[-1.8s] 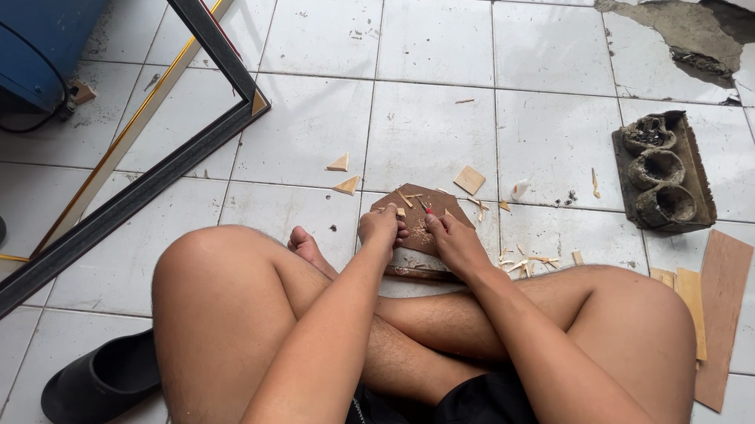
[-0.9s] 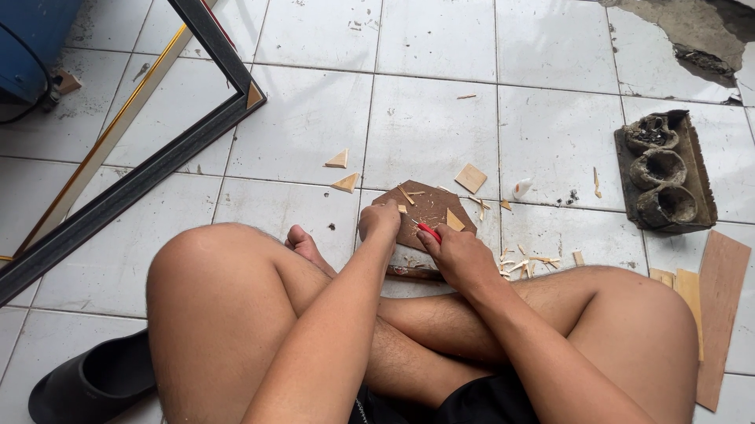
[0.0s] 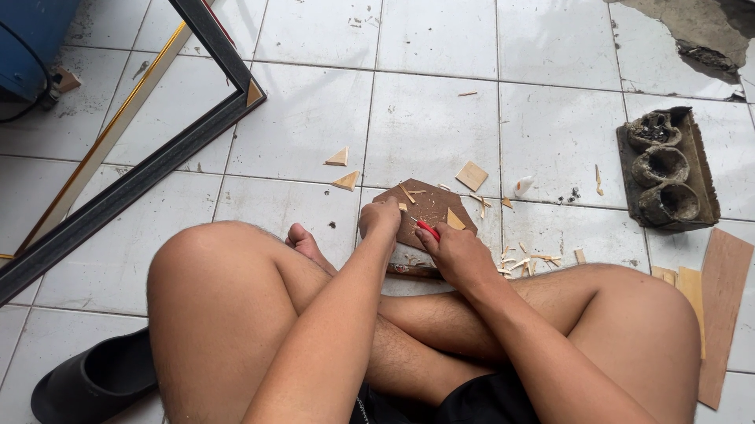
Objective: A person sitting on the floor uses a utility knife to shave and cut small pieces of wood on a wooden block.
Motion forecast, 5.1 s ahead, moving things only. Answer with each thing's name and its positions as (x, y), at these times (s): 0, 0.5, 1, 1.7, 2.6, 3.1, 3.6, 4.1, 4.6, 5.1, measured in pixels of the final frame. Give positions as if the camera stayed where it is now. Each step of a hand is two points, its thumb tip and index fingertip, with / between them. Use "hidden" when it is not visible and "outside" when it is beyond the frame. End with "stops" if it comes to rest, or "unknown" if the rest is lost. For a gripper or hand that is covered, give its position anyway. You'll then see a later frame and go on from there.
red utility knife: (426, 228) (425, 227) (419, 222) (418, 221) (459, 209) (468, 208) (448, 210) (443, 237) (432, 233) (435, 230)
small wood triangle: (402, 207) (403, 208) (402, 210) (402, 211) (337, 180) stops
small wood triangle: (454, 219) (454, 219) (454, 219) (454, 219) (455, 225) (448, 207) (426, 211) (421, 215) (416, 215) (415, 210)
left hand: (394, 206)/(393, 210) (393, 205)/(394, 209) (395, 206)/(393, 211) (393, 207)/(394, 210) (345, 190)/(355, 189) (433, 222)/(432, 214) (412, 205)/(415, 223) (409, 211)/(410, 220) stops
right hand: (422, 233)/(436, 242) (420, 230)/(432, 245) (415, 225)/(427, 240) (413, 225)/(426, 242) (447, 238)/(464, 217) (455, 209)/(455, 212) (433, 219)/(439, 227) (436, 238)/(447, 249) (430, 231)/(443, 244) (430, 231)/(439, 243)

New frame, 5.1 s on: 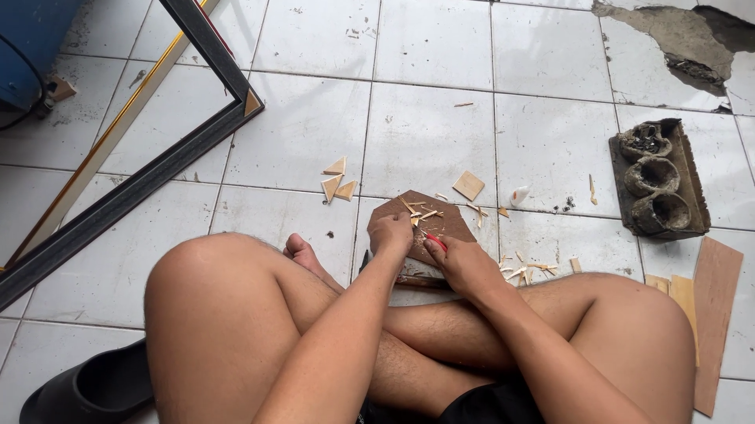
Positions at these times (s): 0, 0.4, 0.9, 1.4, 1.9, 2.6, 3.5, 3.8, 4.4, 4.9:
red utility knife: (434, 240) (433, 233) (455, 232) (471, 230) (474, 217) (439, 219) (430, 244) (425, 243) (416, 233) (448, 216)
small wood triangle: (414, 220) (415, 223) (421, 218) (441, 220) (435, 217) (407, 220) (402, 222) (401, 222) (403, 226) (359, 185)
left hand: (405, 221)/(408, 228) (405, 221)/(408, 226) (414, 214)/(414, 226) (442, 223)/(427, 219) (443, 230)/(433, 226) (404, 218)/(407, 227) (393, 219)/(402, 229) (394, 221)/(402, 230) (400, 228)/(404, 239) (371, 183)/(384, 200)
right hand: (430, 241)/(438, 253) (429, 236)/(441, 247) (451, 213)/(438, 234) (457, 213)/(459, 221) (454, 207)/(458, 214) (427, 224)/(430, 239) (422, 244)/(434, 262) (419, 242)/(430, 259) (416, 234)/(428, 255) (450, 215)/(447, 245)

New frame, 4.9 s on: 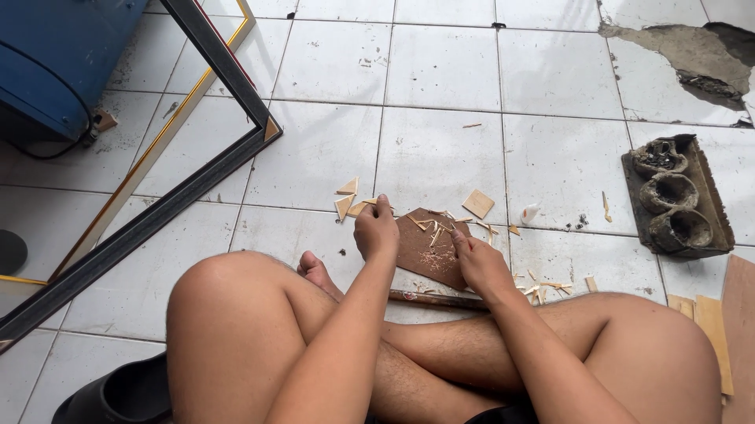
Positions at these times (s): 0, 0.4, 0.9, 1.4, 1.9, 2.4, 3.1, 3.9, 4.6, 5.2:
red utility knife: (455, 232) (460, 239) (479, 231) (512, 225) (518, 221) (479, 223) (443, 222) (441, 221) (444, 244) (450, 260)
small wood triangle: (369, 203) (351, 202) stops
square plywood piece: (478, 204) (478, 204) (478, 204) (478, 204) (470, 190) (430, 229) (431, 222) (430, 220) (439, 229) (437, 229)
left hand: (380, 201)/(393, 217) (416, 230)/(412, 222) (479, 303)/(471, 257) (462, 219)/(476, 200) (463, 198)/(474, 182) (421, 236)/(432, 214) (420, 226)/(420, 229) (418, 224)/(421, 227) (424, 230)/(420, 230) (423, 235)/(421, 232)
right hand: (457, 231)/(455, 260) (453, 238)/(460, 258) (486, 230)/(471, 251) (515, 217)/(495, 231) (519, 213)/(501, 228) (468, 217)/(466, 232) (437, 233)/(447, 241) (435, 229)/(446, 238) (436, 254)/(446, 264) (445, 274)/(451, 286)

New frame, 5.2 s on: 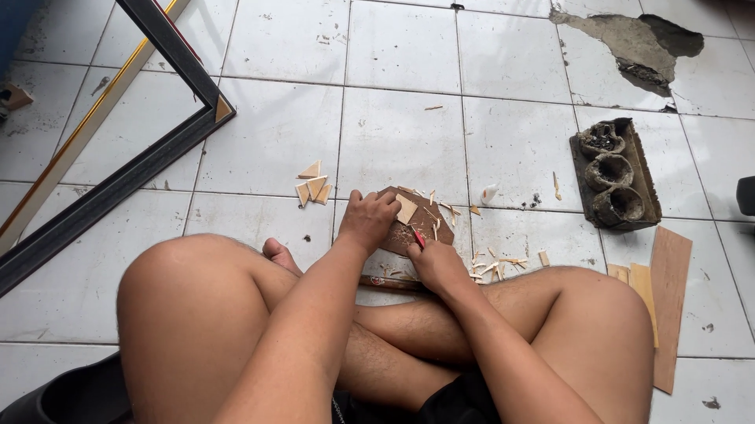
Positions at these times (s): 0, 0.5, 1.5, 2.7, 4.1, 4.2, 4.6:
red utility knife: (419, 238) (445, 193) (426, 194) (407, 197) (435, 200) (426, 204) (438, 210)
square plywood piece: (405, 210) (407, 192) (407, 208) (397, 197) (410, 206) (403, 212) (385, 222)
left hand: (392, 215)/(390, 213) (395, 192)/(394, 185) (396, 212)/(401, 199) (383, 201)/(386, 206) (399, 209)/(399, 205) (395, 220)/(393, 213) (385, 232)/(383, 224)
right hand: (414, 250)/(421, 262) (437, 198)/(429, 212) (421, 195)/(418, 209) (401, 204)/(410, 215) (416, 213)/(421, 202) (409, 219)/(414, 209) (421, 226)/(426, 219)

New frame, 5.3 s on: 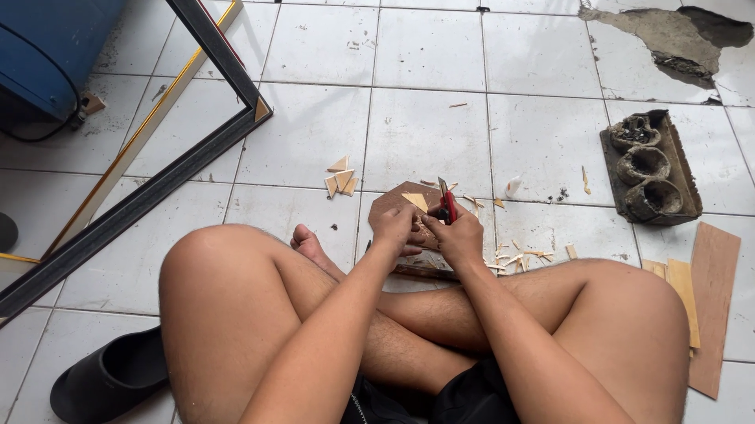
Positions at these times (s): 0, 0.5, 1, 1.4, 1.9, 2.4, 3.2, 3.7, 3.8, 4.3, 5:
red utility knife: (448, 205) (431, 216) (427, 226) (427, 229) (426, 228) (423, 227) (420, 226) (418, 218) (417, 220) (416, 217) (451, 199)
square plywood piece: (415, 201) (400, 209) (404, 211) (404, 211) (404, 210) (404, 209) (404, 211) (406, 208) (405, 211) (404, 212) (427, 212)
left hand: (415, 208)/(411, 218) (391, 204)/(401, 218) (393, 207)/(402, 218) (396, 210)/(401, 219) (395, 209)/(402, 216) (396, 210)/(401, 218) (398, 207)/(395, 218) (396, 210)/(399, 218) (396, 209)/(398, 217) (395, 207)/(394, 219) (424, 204)/(426, 227)
right hand: (426, 220)/(430, 213) (421, 228)/(427, 222) (418, 229)/(433, 244) (419, 229)/(434, 245) (418, 229)/(435, 245) (418, 229)/(432, 244) (415, 227)/(428, 246) (412, 222)/(426, 238) (413, 221)/(425, 237) (413, 220)/(428, 237) (433, 205)/(449, 221)

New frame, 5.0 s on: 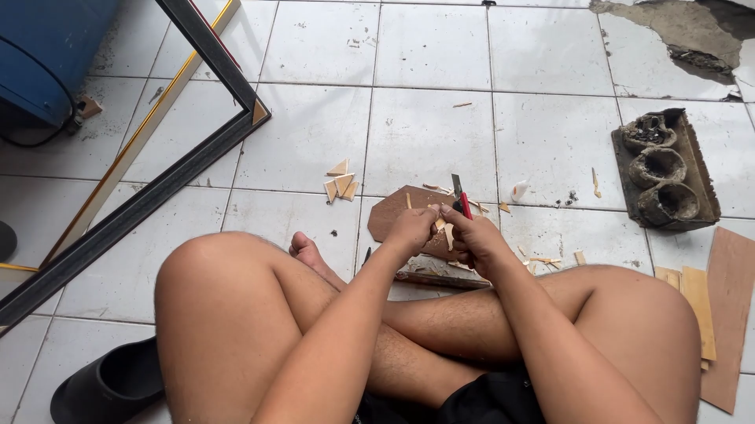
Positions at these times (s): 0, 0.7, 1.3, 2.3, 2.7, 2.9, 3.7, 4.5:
red utility knife: (462, 203) (459, 203) (450, 231) (440, 217) (450, 209) (445, 226) (442, 221) (456, 220)
square plywood piece: (436, 216) (436, 208) (425, 210) (425, 213) (423, 212) (421, 211) (424, 211) (343, 191)
left hand: (434, 206)/(435, 230) (428, 201)/(434, 215) (421, 210)/(428, 221) (417, 213)/(424, 220) (415, 213)/(422, 219) (412, 211)/(420, 217) (413, 209)/(421, 216) (339, 188)/(358, 192)
right hand: (444, 209)/(460, 225) (445, 208)/(449, 222) (444, 231)/(452, 245) (437, 219)/(448, 234) (447, 214)/(452, 231) (438, 224)/(446, 237) (437, 223)/(451, 235) (447, 243)/(461, 225)

